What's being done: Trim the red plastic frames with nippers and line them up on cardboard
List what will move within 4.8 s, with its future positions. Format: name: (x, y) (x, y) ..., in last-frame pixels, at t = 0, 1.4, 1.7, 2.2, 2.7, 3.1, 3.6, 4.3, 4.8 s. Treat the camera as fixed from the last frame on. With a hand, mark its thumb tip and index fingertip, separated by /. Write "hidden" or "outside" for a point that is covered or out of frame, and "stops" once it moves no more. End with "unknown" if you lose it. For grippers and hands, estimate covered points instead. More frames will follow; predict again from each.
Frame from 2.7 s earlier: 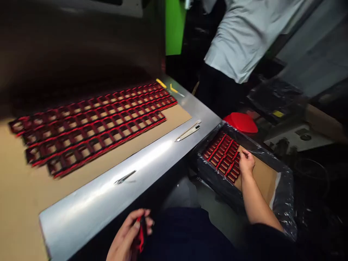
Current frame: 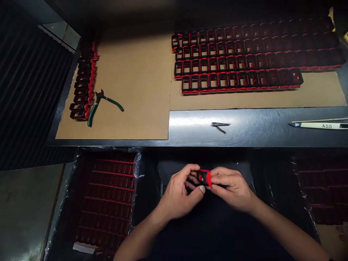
red and black plastic frame: (203, 178) (207, 180) (206, 181) (208, 181) (209, 181) (211, 188) (212, 190) (213, 195) (214, 196)
left hand: (203, 187)/(202, 171) (204, 184)/(196, 165) (205, 189)/(198, 162) (204, 190)/(195, 166) (209, 191)/(210, 163) (207, 199)/(214, 169) (208, 198)/(217, 172) (210, 202)/(219, 178) (210, 203)/(219, 178)
right hand: (208, 184)/(200, 184) (207, 193)/(206, 173) (209, 187)/(206, 177) (215, 185)/(206, 172) (207, 190)/(209, 181) (207, 192)/(207, 189) (208, 192)/(208, 194) (211, 194)/(210, 197) (210, 196)/(212, 199)

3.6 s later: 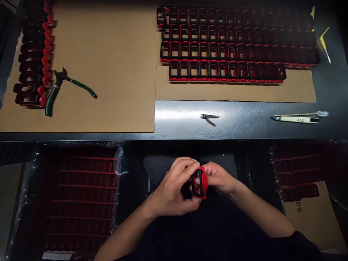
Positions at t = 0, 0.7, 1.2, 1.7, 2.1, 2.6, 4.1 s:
red and black plastic frame: (200, 183) (201, 188) (201, 189) (202, 190) (201, 190) (186, 185) (189, 176)
left hand: (195, 191)/(205, 165) (198, 195)/(207, 171) (198, 195)/(207, 171) (200, 197)/(207, 174) (199, 199)/(206, 173) (194, 199)/(187, 170) (196, 192)/(184, 164)
right hand: (195, 186)/(196, 187) (199, 187)/(197, 190) (198, 189)/(200, 191) (202, 188)/(199, 192) (203, 188)/(199, 193) (199, 180)/(185, 181) (197, 186)/(186, 174)

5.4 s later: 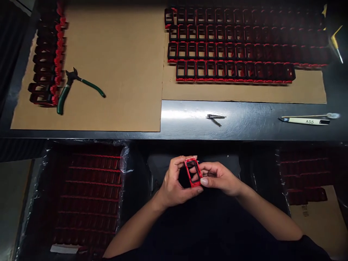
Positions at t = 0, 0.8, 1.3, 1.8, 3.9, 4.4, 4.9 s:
red and black plastic frame: (193, 173) (197, 165) (195, 166) (194, 168) hidden hidden hidden
red and black plastic frame: (290, 72) (290, 72) (290, 72) (290, 72) (276, 80) (257, 82) (195, 159)
red and black plastic frame: (280, 72) (280, 72) (280, 72) (280, 72) (280, 72) (266, 75) (187, 163)
left hand: (202, 190)/(187, 159) (198, 183)/(189, 157) (189, 168)/(182, 168) (189, 171)/(186, 166) unknown
right hand: (200, 182)/(190, 174) (204, 174)/(198, 162) (201, 169)/(195, 159) (199, 171)/(191, 164) (280, 85)/(273, 75) (259, 89)/(257, 83) (187, 169)/(187, 161)

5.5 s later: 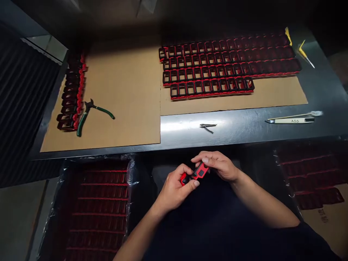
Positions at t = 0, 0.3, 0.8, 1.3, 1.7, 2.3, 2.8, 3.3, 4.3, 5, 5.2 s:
red and black plastic frame: (201, 171) (202, 173) (195, 174) (193, 171) (193, 173) (197, 175) (197, 173) (195, 173) (199, 176) stops
red and black plastic frame: (185, 178) (189, 185) (186, 188) (185, 188) (187, 190) (189, 192) (186, 185) (186, 183) (191, 188) (190, 188) (188, 185)
left hand: (198, 180)/(192, 178) (203, 185)/(201, 186) (199, 186)/(200, 186) (199, 187)/(202, 182) (200, 188)/(202, 184) (200, 191)/(199, 193) (203, 190)/(204, 178) (203, 188)/(201, 172) (198, 187)/(200, 182) (206, 196)/(186, 165) (208, 201)/(183, 156)
right hand: (201, 159)/(191, 162) (201, 160)/(193, 159) (204, 175)/(198, 176) (201, 177)/(195, 179) (201, 177)/(194, 178) (200, 179)/(196, 178) (201, 180)/(198, 182) (201, 178)/(198, 180) (203, 180)/(201, 180) (207, 180)/(203, 183) (206, 179)/(201, 180)

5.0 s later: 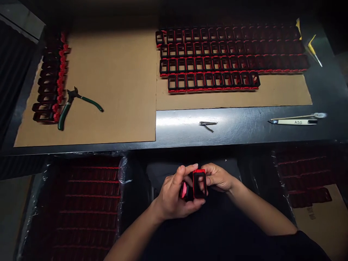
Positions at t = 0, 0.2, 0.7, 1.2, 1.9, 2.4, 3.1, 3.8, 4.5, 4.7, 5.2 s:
red and black plastic frame: (200, 183) (198, 181) (196, 182) (196, 183) (200, 190) (199, 188) (198, 187) (195, 188) (180, 188) (183, 190) (188, 193)
red and black plastic frame: (186, 191) (184, 187) (186, 187) (185, 190) (187, 194) (186, 193) (185, 192) (184, 193) (169, 195) (171, 195) (177, 201)
small metal nail clipper: (208, 125) (208, 125) (208, 125) (210, 123) (215, 192) (212, 194) (211, 193) (208, 197) (204, 119) stops
left hand: (203, 198)/(184, 166) (204, 204)/(180, 156) (202, 196)/(194, 161) (200, 195)/(194, 163) (208, 214)/(198, 169) (207, 210)/(197, 169) (206, 210)/(196, 169) (205, 215)/(193, 167) (193, 210)/(173, 173) (195, 208)/(174, 178) (195, 202)/(184, 184)
right hand: (205, 181)/(199, 183) (203, 180)/(197, 179) (201, 180)/(198, 180) (207, 128)/(210, 119) (218, 198)/(212, 194) (213, 202)/(209, 200) (212, 203)/(207, 200) (211, 204)/(204, 205) (207, 126)/(207, 124) (201, 171)/(193, 169) (190, 189)/(185, 192)

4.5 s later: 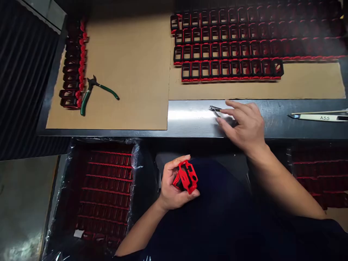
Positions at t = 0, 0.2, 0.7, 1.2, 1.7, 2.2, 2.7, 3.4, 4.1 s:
red and black plastic frame: (188, 176) (191, 178) (196, 181) (197, 183) (198, 185) (199, 186) (200, 188) (200, 188) (195, 177)
red and black plastic frame: (178, 181) (180, 181) (186, 187) (186, 188) (187, 190) (187, 191) (187, 193) (188, 192) (184, 181)
left hand: (200, 197)/(182, 162) (202, 196)/(183, 166) (202, 191)/(194, 172) (203, 192)/(195, 173) (204, 194)/(197, 176) (204, 196)/(198, 176) (203, 197)/(199, 178) (204, 195)/(201, 178) (201, 198)/(189, 162)
right hand: (219, 118)/(219, 116) (210, 162)/(202, 159) (198, 178)/(193, 180) (200, 181)/(194, 183) (201, 182)/(196, 185) (205, 184)/(196, 188) (205, 185)/(199, 190) (204, 185)/(201, 191) (202, 180)/(195, 177)

